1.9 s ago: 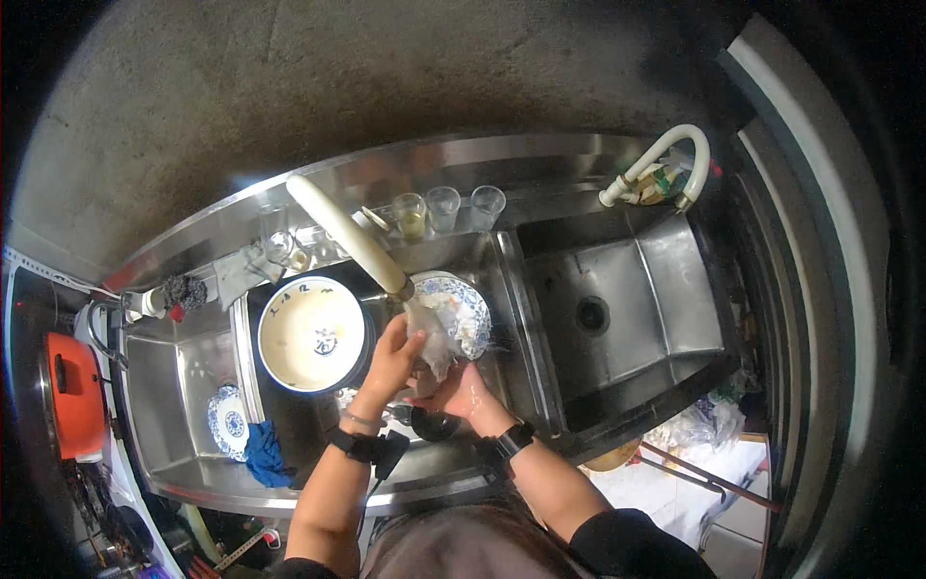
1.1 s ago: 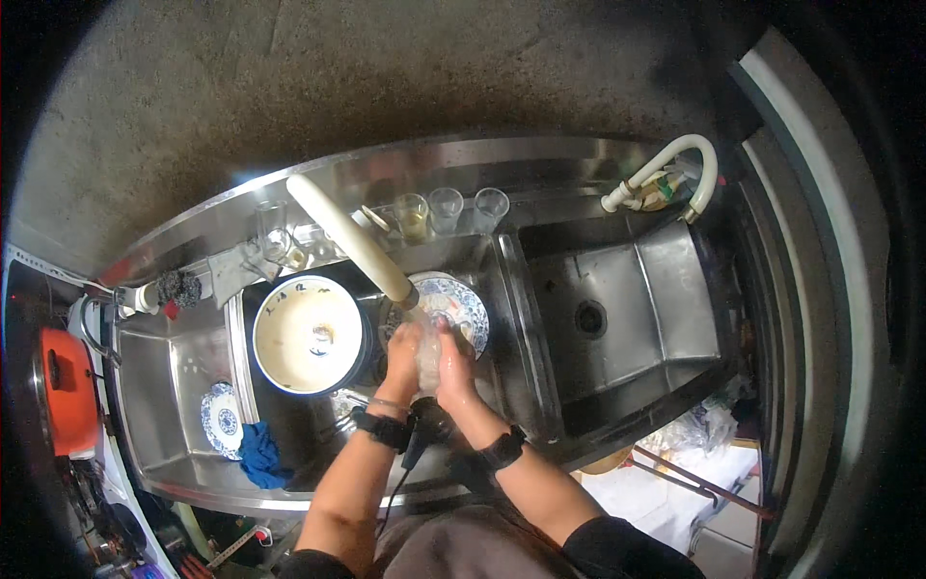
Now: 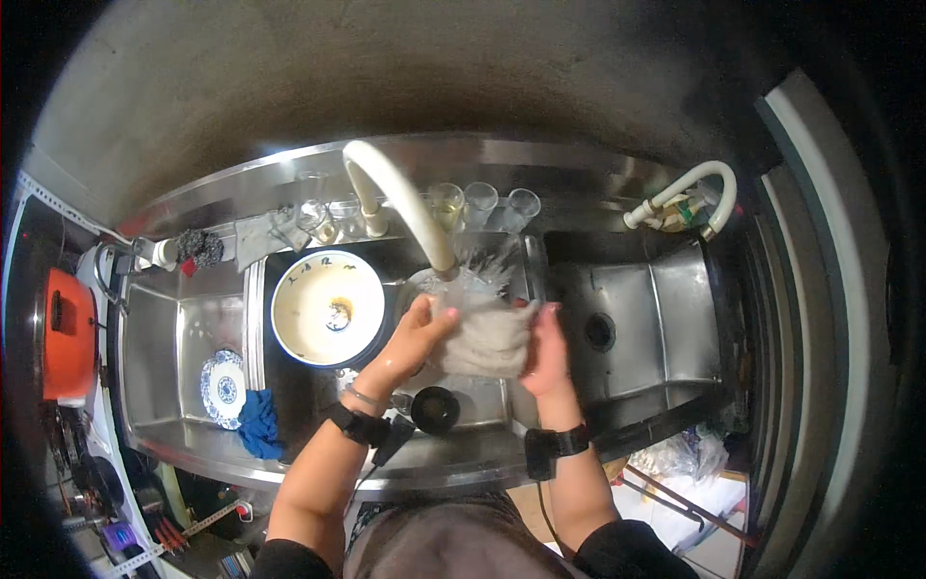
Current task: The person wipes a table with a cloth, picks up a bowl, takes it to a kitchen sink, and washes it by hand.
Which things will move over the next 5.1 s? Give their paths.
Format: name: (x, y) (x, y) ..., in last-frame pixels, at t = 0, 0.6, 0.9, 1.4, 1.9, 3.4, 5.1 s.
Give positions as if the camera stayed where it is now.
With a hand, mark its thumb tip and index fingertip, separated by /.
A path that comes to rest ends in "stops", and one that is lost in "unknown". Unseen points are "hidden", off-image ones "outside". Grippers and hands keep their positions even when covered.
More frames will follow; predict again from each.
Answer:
grey dishcloth: (485, 337) (486, 295) (498, 279) (576, 298) (561, 322) (469, 364) (442, 338)
left hand: (457, 304)/(461, 305) (228, 455)/(233, 449) (240, 505)/(241, 506) (249, 465)/(250, 465) (255, 466)/(256, 463) (477, 299)/(475, 295) (439, 295)/(450, 295)
right hand: (532, 315)/(516, 308) (517, 290)/(499, 273) (542, 291)/(519, 278) (606, 290)/(592, 267) (588, 313)/(578, 290) (481, 327)/(455, 314) (468, 304)/(452, 308)

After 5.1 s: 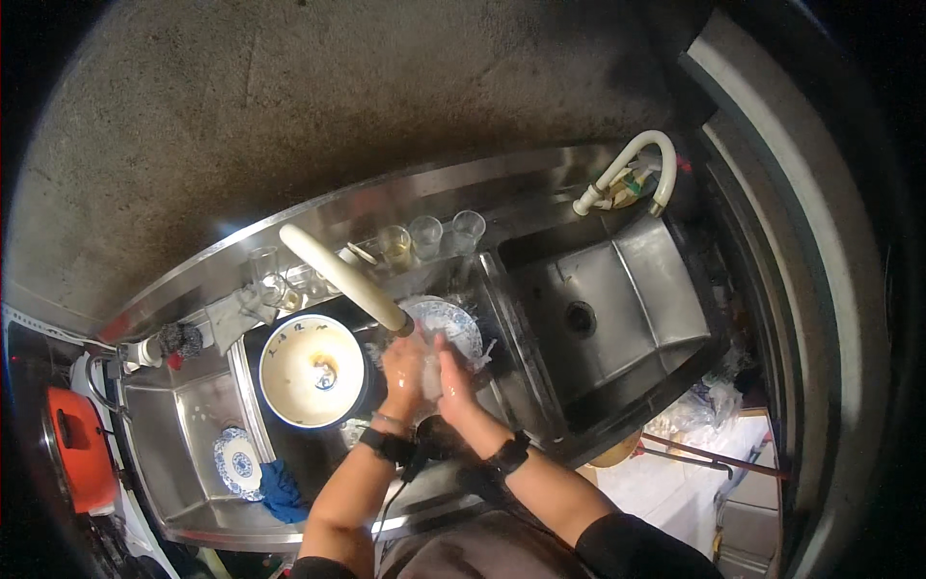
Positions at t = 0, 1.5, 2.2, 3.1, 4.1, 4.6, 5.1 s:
grey dishcloth: (430, 371) (445, 372) (458, 353) (436, 364) (445, 363) (411, 370) (445, 374)
left hand: (416, 333)/(427, 329) (440, 360)/(441, 338) (455, 356)/(452, 355) (439, 340)/(437, 341) (431, 342)/(439, 339) (416, 370)/(427, 362) (428, 352)/(441, 352)
right hand: (447, 333)/(433, 339) (459, 360)/(432, 362) (454, 346)/(448, 358) (460, 330)/(441, 343) (457, 371)/(435, 369) (435, 341)/(422, 329) (456, 335)/(445, 349)

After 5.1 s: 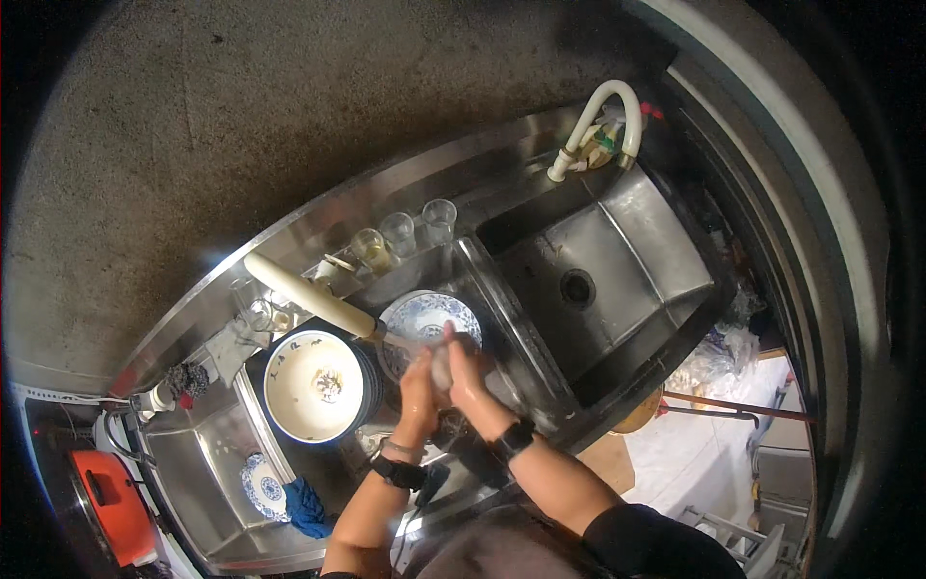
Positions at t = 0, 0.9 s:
left hand: (421, 349)/(435, 346) (394, 348)/(409, 349)
right hand: (445, 327)/(438, 343) (430, 319)/(426, 306)

